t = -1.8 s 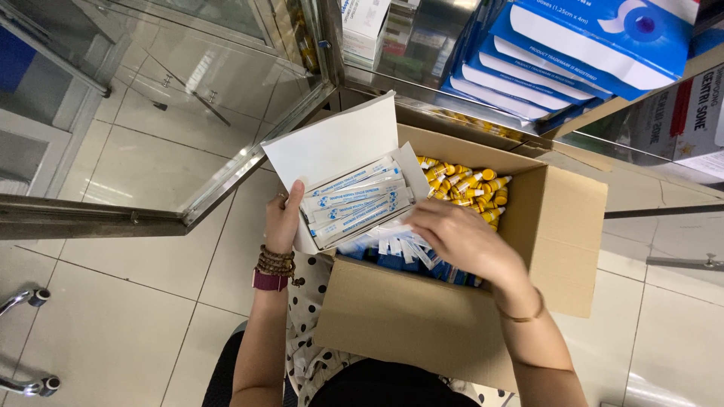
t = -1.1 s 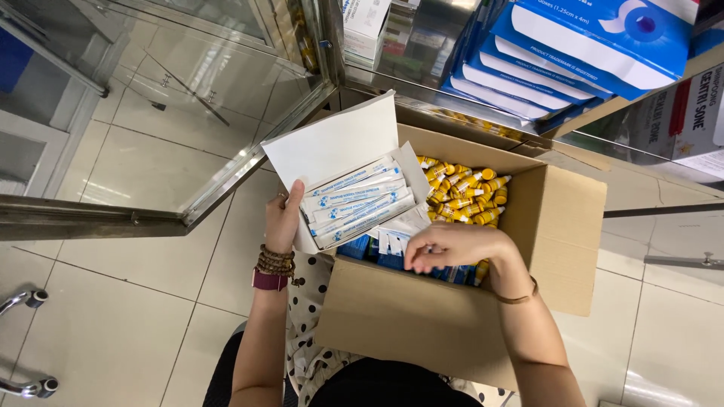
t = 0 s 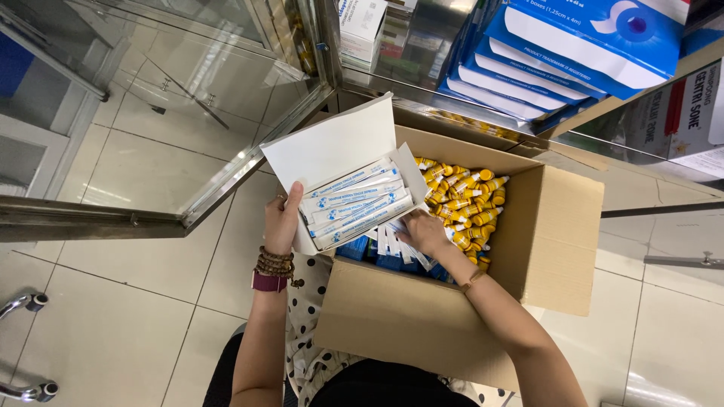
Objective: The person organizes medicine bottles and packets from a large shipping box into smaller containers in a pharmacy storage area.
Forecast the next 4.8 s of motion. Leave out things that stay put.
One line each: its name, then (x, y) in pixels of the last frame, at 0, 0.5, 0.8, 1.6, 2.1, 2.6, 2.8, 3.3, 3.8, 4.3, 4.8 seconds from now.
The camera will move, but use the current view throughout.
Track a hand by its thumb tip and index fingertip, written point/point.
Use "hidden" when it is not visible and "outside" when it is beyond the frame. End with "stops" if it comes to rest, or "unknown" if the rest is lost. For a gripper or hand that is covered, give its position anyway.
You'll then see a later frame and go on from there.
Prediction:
bunch of white paper packets: (400, 228) (408, 242) (419, 274) (340, 221) (346, 206) (356, 206) hidden hidden hidden hidden hidden
bunch of white paper packets: hidden hidden hidden hidden hidden hidden (413, 220) (413, 226) (346, 210) (353, 200) hidden
right hand: (398, 233)/(404, 220) (416, 251)/(418, 241) (441, 275)/(436, 266) (363, 227)/(362, 216) (366, 195)/(358, 184) (401, 271)/(397, 270) (413, 235)/(419, 230) (425, 228)/(426, 229) (386, 221)/(371, 214) (425, 241)/(419, 240) (417, 237)/(415, 202)

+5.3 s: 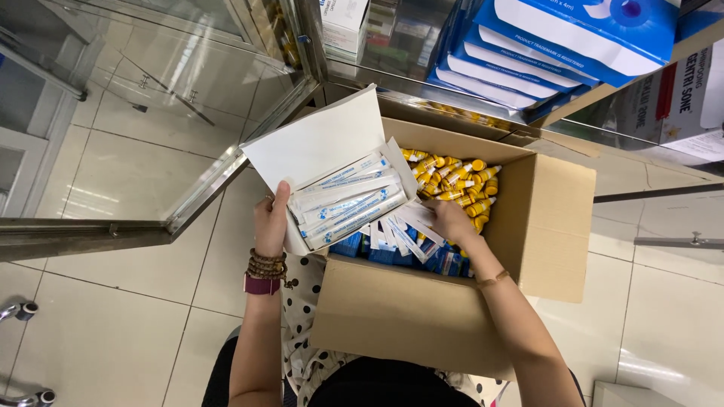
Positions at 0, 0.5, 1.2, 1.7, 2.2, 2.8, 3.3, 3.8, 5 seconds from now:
bunch of white paper packets: (416, 213) (366, 237) (336, 196) (333, 202) hidden hidden hidden hidden hidden
bunch of white paper packets: hidden hidden hidden hidden (408, 221) (405, 223) (329, 210) (333, 201) hidden
right hand: (434, 217)/(423, 204) (395, 235)/(381, 224) (364, 194)/(352, 179) (355, 199)/(345, 183) (419, 230)/(419, 222) (425, 228)/(427, 225) (349, 213)/(346, 210) (377, 197)/(353, 181) (405, 244)/(398, 238)

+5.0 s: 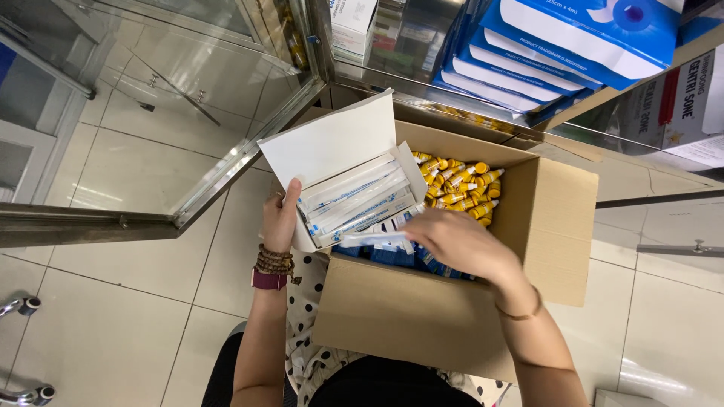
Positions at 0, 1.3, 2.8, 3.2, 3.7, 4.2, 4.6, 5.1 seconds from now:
bunch of white paper packets: (376, 239) (356, 207) hidden hidden hidden hidden hidden hidden
bunch of white paper packets: hidden hidden (389, 235) (389, 235) (382, 237) (404, 231) (362, 225) (344, 197)
right hand: (411, 243)/(405, 238) (416, 255)/(413, 254) (412, 210)/(405, 206) (451, 172)/(446, 171) (361, 228)/(363, 204) (427, 233)/(423, 231) (402, 224)/(390, 214) (375, 185)/(370, 178)

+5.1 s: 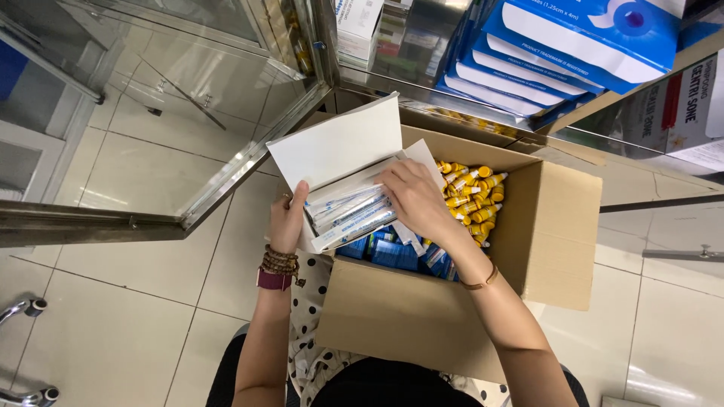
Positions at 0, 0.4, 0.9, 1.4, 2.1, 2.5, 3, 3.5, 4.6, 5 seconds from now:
bunch of white paper packets: hidden hidden hidden hidden (429, 215) (486, 185) (360, 198) (365, 189) (353, 200) hidden
right hand: (383, 189)/(378, 182) (356, 237)/(352, 225) (366, 219)/(367, 214) (425, 238)/(422, 236) (428, 214)/(433, 211) (514, 212)/(519, 207) (407, 212)/(399, 208) (420, 180)/(406, 172) (382, 201)/(381, 194) (439, 219)/(435, 218)

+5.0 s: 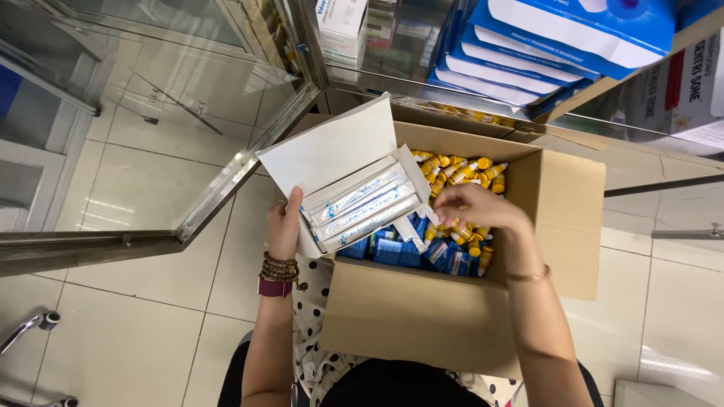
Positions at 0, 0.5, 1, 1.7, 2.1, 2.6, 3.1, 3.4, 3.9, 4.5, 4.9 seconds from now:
bunch of white paper packets: hidden hidden (487, 186) (361, 216) (342, 205) (358, 199) hidden hidden hidden hidden hidden
long white paper packet: hidden hidden hidden hidden hidden hidden hidden (396, 259) (339, 191) (354, 179) hidden
right hand: (436, 217)/(433, 217) (411, 203)/(415, 195) (509, 211)/(509, 198) (408, 226)/(406, 219) (361, 197)/(359, 193) (419, 233)/(421, 237) (412, 217)/(416, 210) (435, 260)/(432, 258) (379, 183)/(365, 170) (409, 201)/(414, 196) (475, 202)/(475, 198)

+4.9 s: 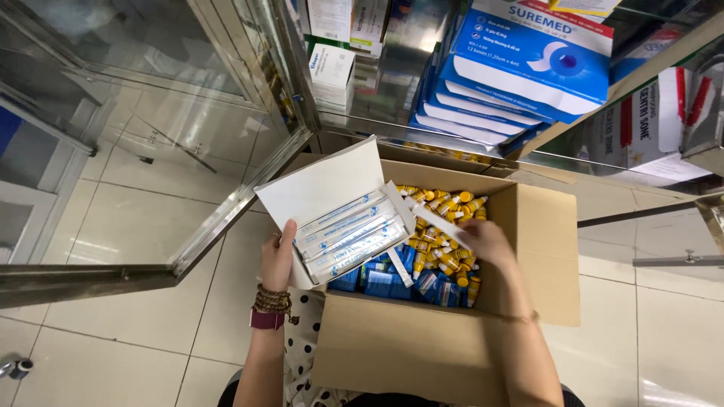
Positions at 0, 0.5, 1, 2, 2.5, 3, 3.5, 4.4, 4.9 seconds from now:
long white paper packet: (439, 224) (351, 242) (341, 237) hidden hidden hidden hidden hidden hidden
long white paper packet: (399, 267) (399, 267) (399, 267) (359, 255) (338, 249) (355, 244) hidden hidden hidden
bunch of white paper packets: hidden hidden hidden hidden hidden hidden hidden (341, 251) (345, 234)
right hand: (459, 233)/(460, 230) (398, 250)/(388, 238) (374, 229)/(367, 218) (396, 243)/(398, 235) (378, 245)/(351, 243) (438, 224)/(429, 227) (378, 223)/(376, 213) (392, 239)/(374, 230) (372, 231)/(368, 206)

